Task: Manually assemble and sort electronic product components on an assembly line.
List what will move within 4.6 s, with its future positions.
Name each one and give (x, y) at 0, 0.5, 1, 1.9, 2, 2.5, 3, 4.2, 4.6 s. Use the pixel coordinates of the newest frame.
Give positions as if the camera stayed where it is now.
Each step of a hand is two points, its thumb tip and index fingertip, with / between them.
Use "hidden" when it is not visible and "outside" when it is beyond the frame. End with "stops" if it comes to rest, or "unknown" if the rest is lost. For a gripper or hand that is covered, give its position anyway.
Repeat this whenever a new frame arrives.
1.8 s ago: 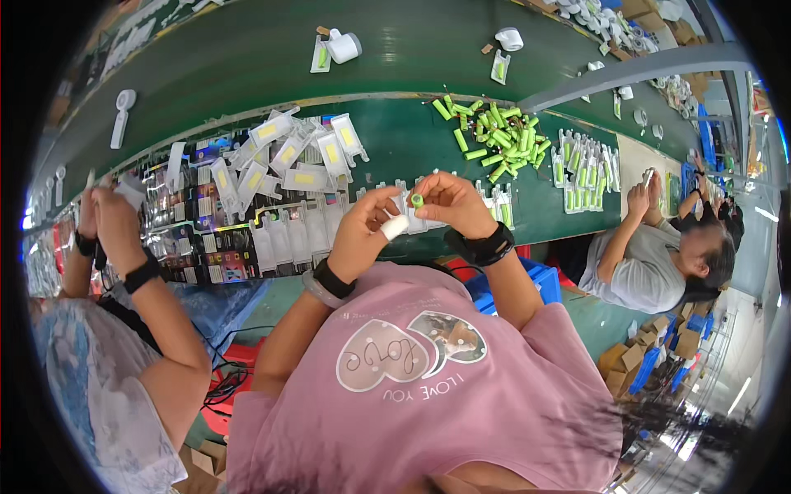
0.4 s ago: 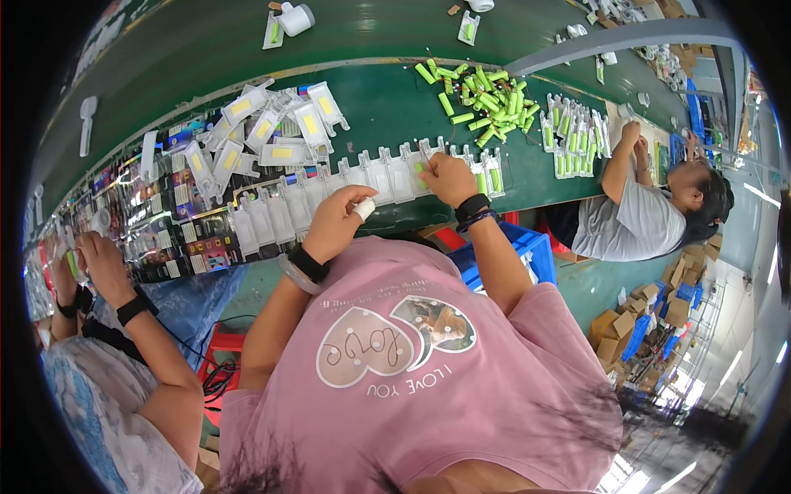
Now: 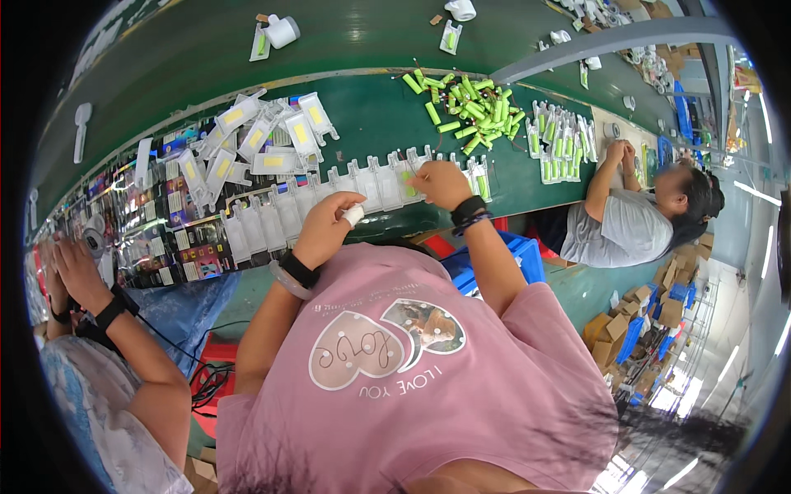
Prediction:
green battery with wire: (449, 126) (447, 123) (397, 178) (389, 189) stops
green battery with wire: (433, 114) (433, 114) (433, 114) (433, 114) (433, 114) (419, 110) (429, 106) (403, 87) (382, 145)
left hand: (356, 216)/(363, 202) (352, 224)/(359, 208) (359, 216)/(364, 202) (349, 218)/(357, 202) (348, 218)/(355, 202) (339, 221)/(348, 204) (340, 221)/(354, 204) (335, 232)/(345, 217) (341, 197)/(340, 174)
right hand: (410, 183)/(420, 186) (451, 131)/(450, 122) (395, 186)/(401, 186) (391, 193)/(400, 189) (401, 180)/(407, 180) (421, 118)/(428, 112) (436, 112)/(435, 99) (409, 101)/(403, 106) (360, 193)/(354, 178)

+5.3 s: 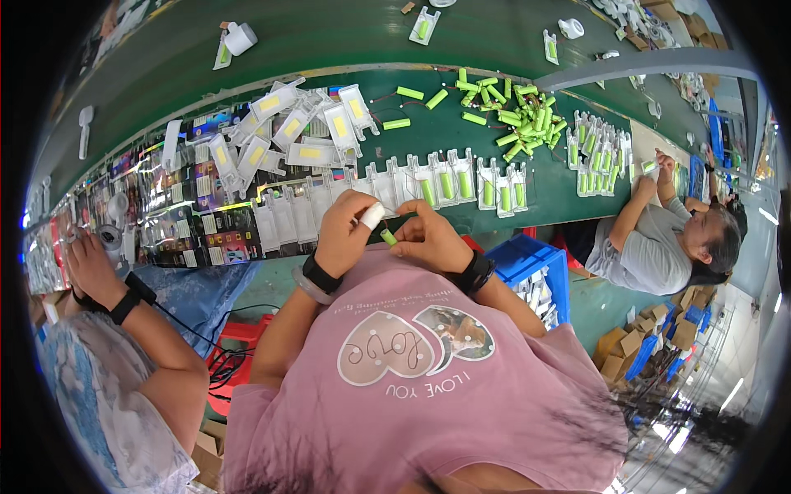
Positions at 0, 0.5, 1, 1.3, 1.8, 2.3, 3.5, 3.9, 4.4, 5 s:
green battery with wire: (388, 237) (406, 191) (409, 191) (408, 190) (408, 187) (415, 188) (399, 191) stops
green battery with wire: (397, 123) (397, 123) (397, 123) (397, 123) (397, 123) (397, 123) (377, 182) (375, 198) (372, 222) (390, 201)
left hand: (377, 214)/(377, 207) (353, 212)/(351, 189) (357, 216)/(360, 203) (356, 218)/(360, 204) (356, 219)/(360, 203) (353, 217)/(357, 202) (363, 208)/(364, 186) (379, 210)/(369, 211) (366, 207)/(365, 206) (356, 209)/(362, 199)
right hand: (397, 246)/(398, 233) (404, 199)/(414, 195) (408, 192)/(419, 191) (405, 192)/(419, 190) (403, 191)/(418, 189) (417, 191)/(424, 189) (390, 185)/(384, 175) (374, 226)/(372, 206) (374, 232)/(367, 224) (388, 194)/(400, 196)

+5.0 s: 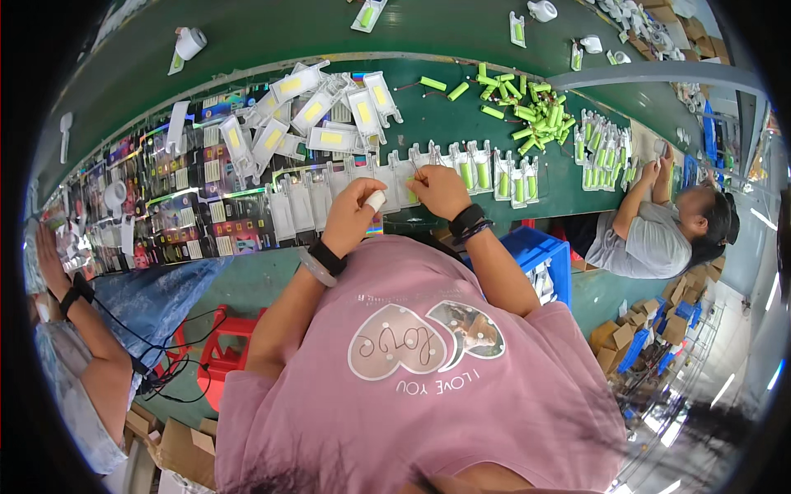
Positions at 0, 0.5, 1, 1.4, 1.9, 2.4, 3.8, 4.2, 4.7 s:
green battery with wire: (433, 84) (433, 84) (435, 84) (409, 127) (395, 189) (387, 184) (382, 193) stops
green battery with wire: (457, 90) (457, 90) (457, 90) (457, 90) (457, 90) (457, 90) (381, 169) (364, 192) (366, 184)
left hand: (378, 197)/(384, 187) (376, 195)/(382, 186) (360, 202)/(365, 191) (351, 200)/(357, 187) (359, 201)/(368, 192) (359, 204)/(367, 194) (351, 203)/(355, 188) (336, 203)/(342, 191) (339, 204)/(344, 194)
right hand: (407, 184)/(418, 186) (403, 183)/(418, 175) (438, 83)/(444, 78) (417, 135)/(409, 122) (395, 196)/(398, 179) (385, 190)/(399, 184) (385, 181)/(389, 159) (367, 201)/(374, 185) (364, 192)/(375, 174)

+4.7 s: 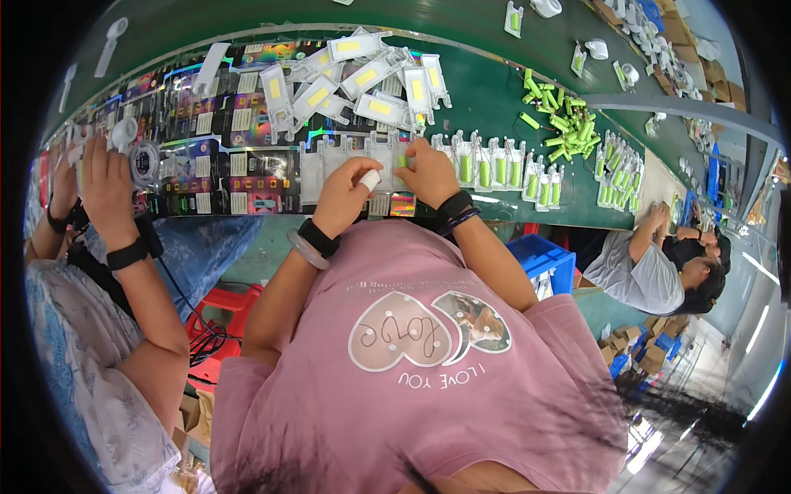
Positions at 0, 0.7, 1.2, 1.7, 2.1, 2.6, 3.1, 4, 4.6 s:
green battery with wire: (529, 121) (514, 115) (501, 109) (395, 192) (389, 184) (386, 159) (384, 164) (380, 173) (380, 173)
green battery with wire: hidden hidden hidden hidden hidden hidden hidden (541, 99) (360, 175)
left hand: (374, 177)/(380, 167) (376, 193)/(401, 169) (386, 187)/(401, 164) (383, 208)/(392, 189) (379, 202)/(377, 167) (362, 185)/(372, 130) (363, 176)/(372, 127) (369, 199)/(360, 130) (345, 197)/(346, 133)
right hand: (397, 170)/(411, 154) (508, 125)/(505, 121) (497, 122)/(504, 111) (396, 200)/(400, 190) (393, 198)/(391, 184) (381, 169)/(390, 150) (378, 168)/(385, 145) (529, 96)/(533, 87) (356, 170)/(363, 160)

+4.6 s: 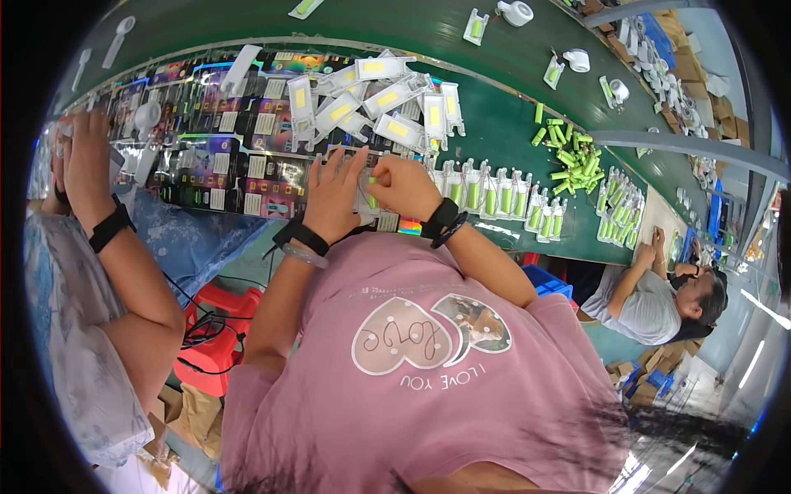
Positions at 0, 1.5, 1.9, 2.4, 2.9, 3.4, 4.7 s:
green battery with wire: (539, 114) (539, 114) (539, 114) (535, 106) (474, 131) (366, 168) (349, 194)
left hand: (355, 211)/(363, 149) (358, 210)/(369, 150) (353, 218)/(357, 154) (356, 218)/(360, 155) (343, 213)/(335, 151) (332, 210)/(326, 153) (321, 189)/(339, 164)
right hand: (369, 187)/(377, 177) (368, 190)/(372, 170) (469, 138)/(468, 139) (530, 114)/(535, 109) (475, 144)/(473, 118) (372, 180)/(367, 159) (345, 181)/(348, 165)

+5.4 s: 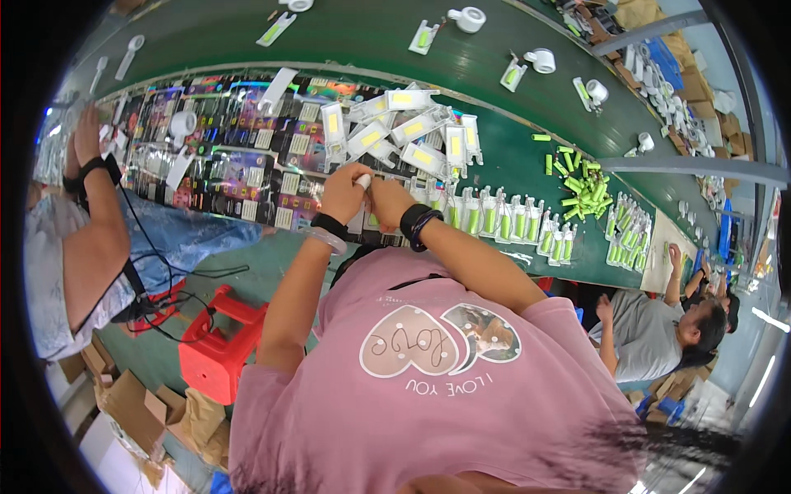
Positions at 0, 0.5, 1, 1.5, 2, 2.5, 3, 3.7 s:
green battery with wire: (541, 137) (541, 137) (525, 128) (495, 119) (529, 118) (433, 159) (330, 214) (343, 214)
green battery with wire: hidden hidden hidden (444, 122) (481, 164) stops
green battery with wire: hidden hidden hidden (441, 137) (462, 167) stops
left hand: (361, 185)/(368, 177) (351, 183)/(354, 173) (312, 206)/(309, 184) (352, 241)/(334, 204) (351, 240)/(338, 203) (360, 232)/(339, 199) (341, 232)/(325, 214) (342, 232)/(328, 215)
right hand: (371, 212)/(371, 199) (400, 210)/(399, 208) (529, 136)/(526, 127) (495, 120)/(492, 116) (529, 132)/(530, 125) (396, 200)/(374, 190) (337, 207)/(333, 205) (345, 207)/(344, 206)

